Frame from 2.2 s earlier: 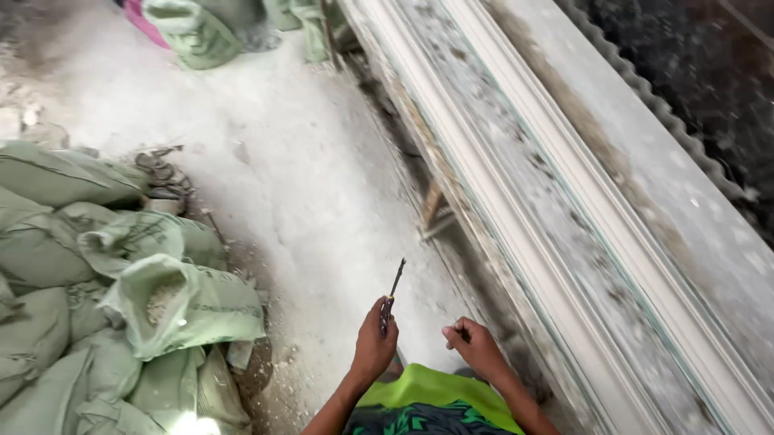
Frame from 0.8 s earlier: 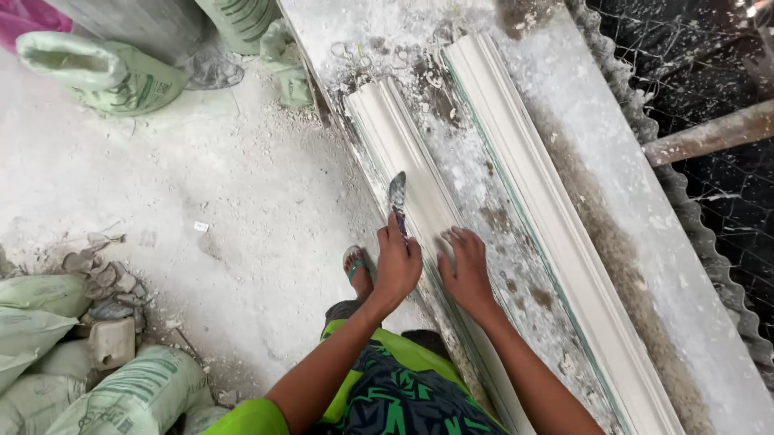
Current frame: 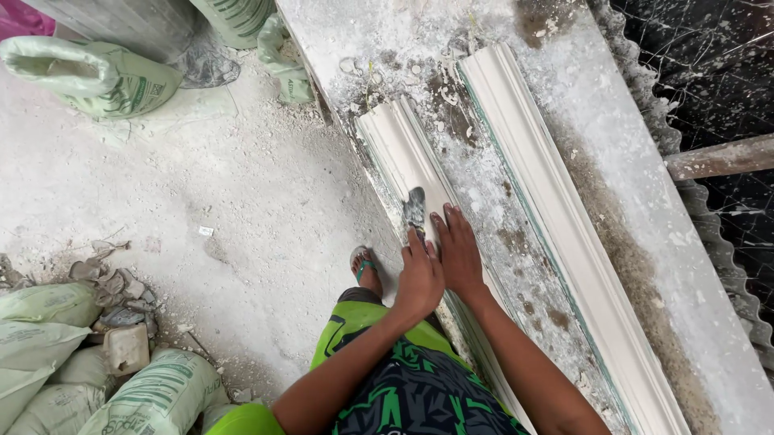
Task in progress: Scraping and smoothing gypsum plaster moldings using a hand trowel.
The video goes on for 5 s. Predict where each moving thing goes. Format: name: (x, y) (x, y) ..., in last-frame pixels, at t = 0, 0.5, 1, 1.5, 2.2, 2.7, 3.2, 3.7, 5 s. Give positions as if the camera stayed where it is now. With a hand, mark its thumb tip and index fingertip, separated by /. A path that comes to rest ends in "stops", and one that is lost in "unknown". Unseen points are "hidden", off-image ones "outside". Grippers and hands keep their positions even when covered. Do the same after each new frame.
putty knife with purple handle: (415, 222) (397, 182) (370, 136) (366, 180) (378, 138) (398, 166) (424, 222) (441, 243) outside
left hand: (432, 249)/(407, 226) (414, 210)/(386, 185) (385, 158)/(364, 137) (357, 200)/(355, 186) (347, 128)/(362, 136) (368, 156)/(383, 164) (399, 216)/(412, 221) (417, 235)/(430, 244) outside
right hand: (429, 243)/(437, 214) (431, 240)/(437, 210) (430, 238)/(437, 210) (428, 238)/(436, 212) (446, 278)/(464, 269) (443, 294)/(472, 306) (436, 295)/(465, 308) (438, 303)/(459, 310) outside

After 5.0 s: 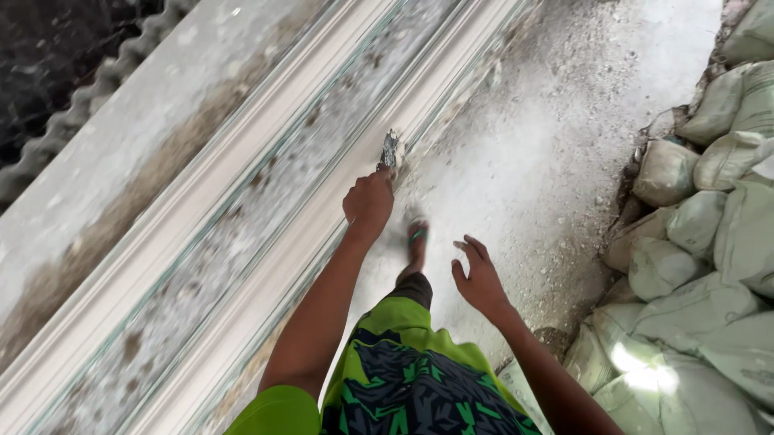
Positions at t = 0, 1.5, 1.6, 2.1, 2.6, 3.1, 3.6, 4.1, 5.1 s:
putty knife with purple handle: (386, 164) (545, 25) (551, 11) outside outside outside outside outside (545, 10)
left hand: (388, 178)/(388, 174) (554, 42)/(549, 32) (562, 26)/(557, 15) outside outside outside outside outside (564, 21)/(549, 30)
right hand: (456, 261)/(458, 241) outside outside outside outside outside outside outside (589, 19)/(584, 27)

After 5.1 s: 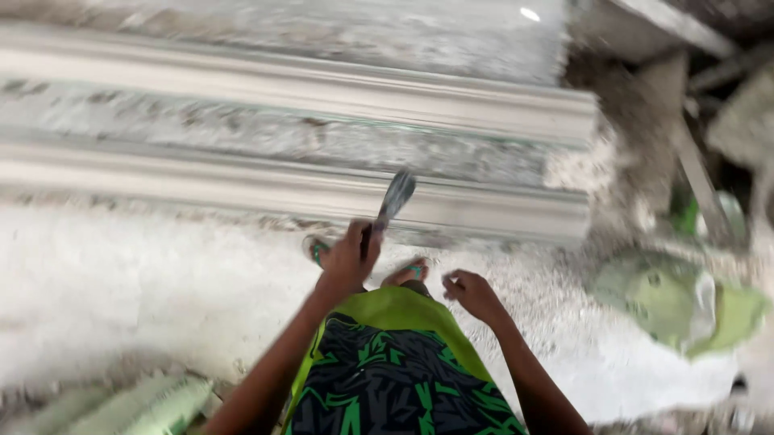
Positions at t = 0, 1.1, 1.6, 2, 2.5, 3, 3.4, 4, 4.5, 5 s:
putty knife with purple handle: (385, 215) (117, 388) outside outside outside outside outside outside outside outside
left hand: (376, 239)/(367, 228) (102, 401)/(122, 405) outside outside outside outside outside outside outside outside
right hand: (445, 281)/(446, 282) (149, 408)/(149, 369) outside outside outside outside outside outside outside (25, 166)/(81, 166)

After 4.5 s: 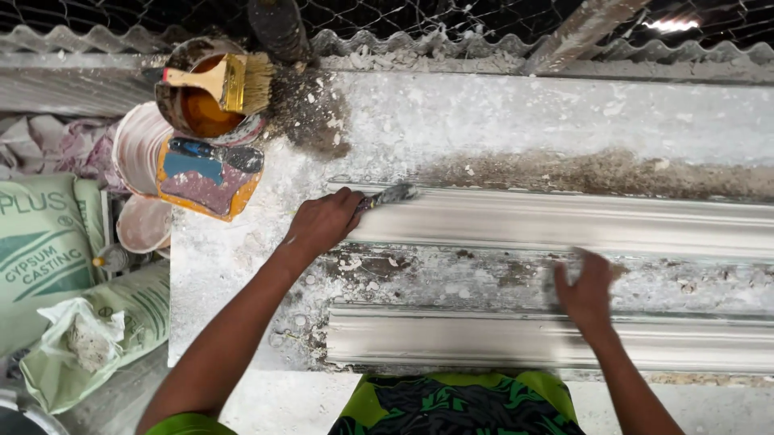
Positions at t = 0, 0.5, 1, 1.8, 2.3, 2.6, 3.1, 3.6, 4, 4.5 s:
putty knife with purple handle: (374, 201) (386, 196) (396, 192) (543, 197) (618, 191) outside outside outside outside outside
left hand: (359, 215)/(356, 200) (357, 197)/(380, 186) (370, 193)/(395, 186) (524, 191)/(531, 189) (595, 185)/(607, 178) outside outside outside outside outside
right hand: (553, 266)/(578, 250) (571, 278)/(626, 264) (569, 277)/(624, 262) (573, 274)/(628, 256) (588, 262)/(643, 252) (644, 286)/(663, 250) outside outside outside outside

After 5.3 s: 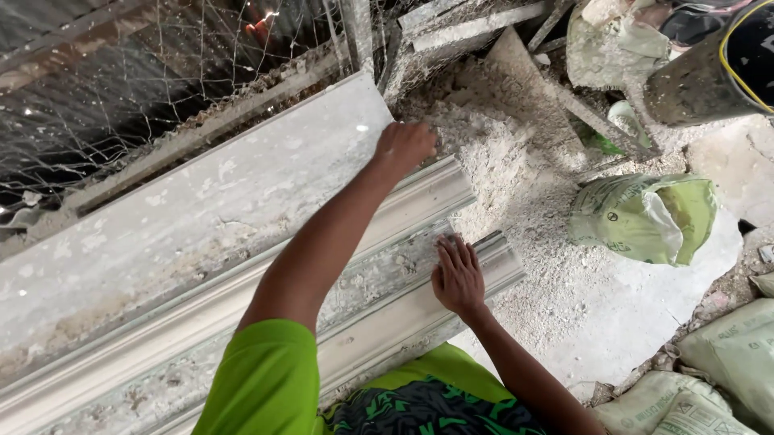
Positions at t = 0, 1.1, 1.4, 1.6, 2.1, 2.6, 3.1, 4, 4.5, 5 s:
putty knife with purple handle: (429, 141) (391, 146) (384, 105) (409, 116) (399, 129) (405, 116) (297, 368) outside outside outside
left hand: (431, 152)/(422, 142) (387, 142)/(373, 157) (383, 110)/(373, 101) (391, 127)/(406, 109) (388, 138)/(389, 131) (380, 131)/(379, 136) (301, 365)/(288, 359) outside outside outside
right hand: (438, 266)/(441, 246) (451, 262)/(451, 243) (451, 262)/(452, 243) (450, 260)/(451, 241) (447, 257)/(448, 239) (443, 261)/(441, 242) (441, 242)/(435, 226) outside outside outside

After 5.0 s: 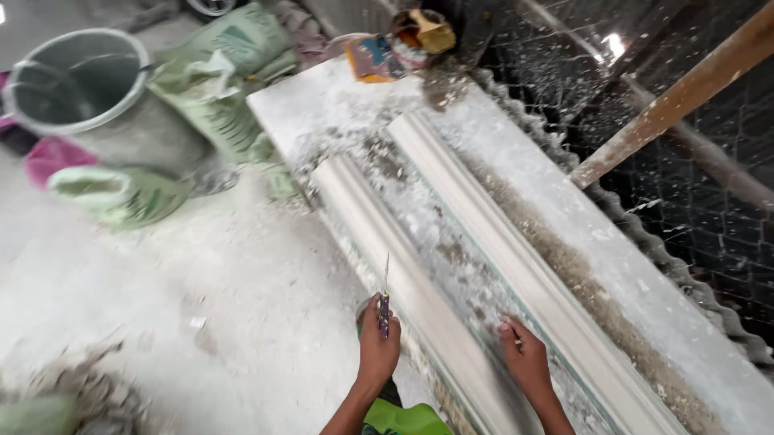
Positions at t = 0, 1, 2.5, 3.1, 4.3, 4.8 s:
putty knife with purple handle: (385, 296) (401, 139) (382, 112) (359, 143) (377, 120) (393, 136)
left hand: (391, 317)/(377, 294) (416, 158)/(395, 142) (393, 120)/(380, 109) (352, 151)/(350, 134) (361, 114)/(370, 121) (376, 130)/(384, 138)
right hand: (504, 325)/(501, 323) (458, 223)/(484, 210) (464, 227)/(489, 214) (464, 222)/(488, 209) (432, 260)/(457, 264) (433, 261)/(456, 264)

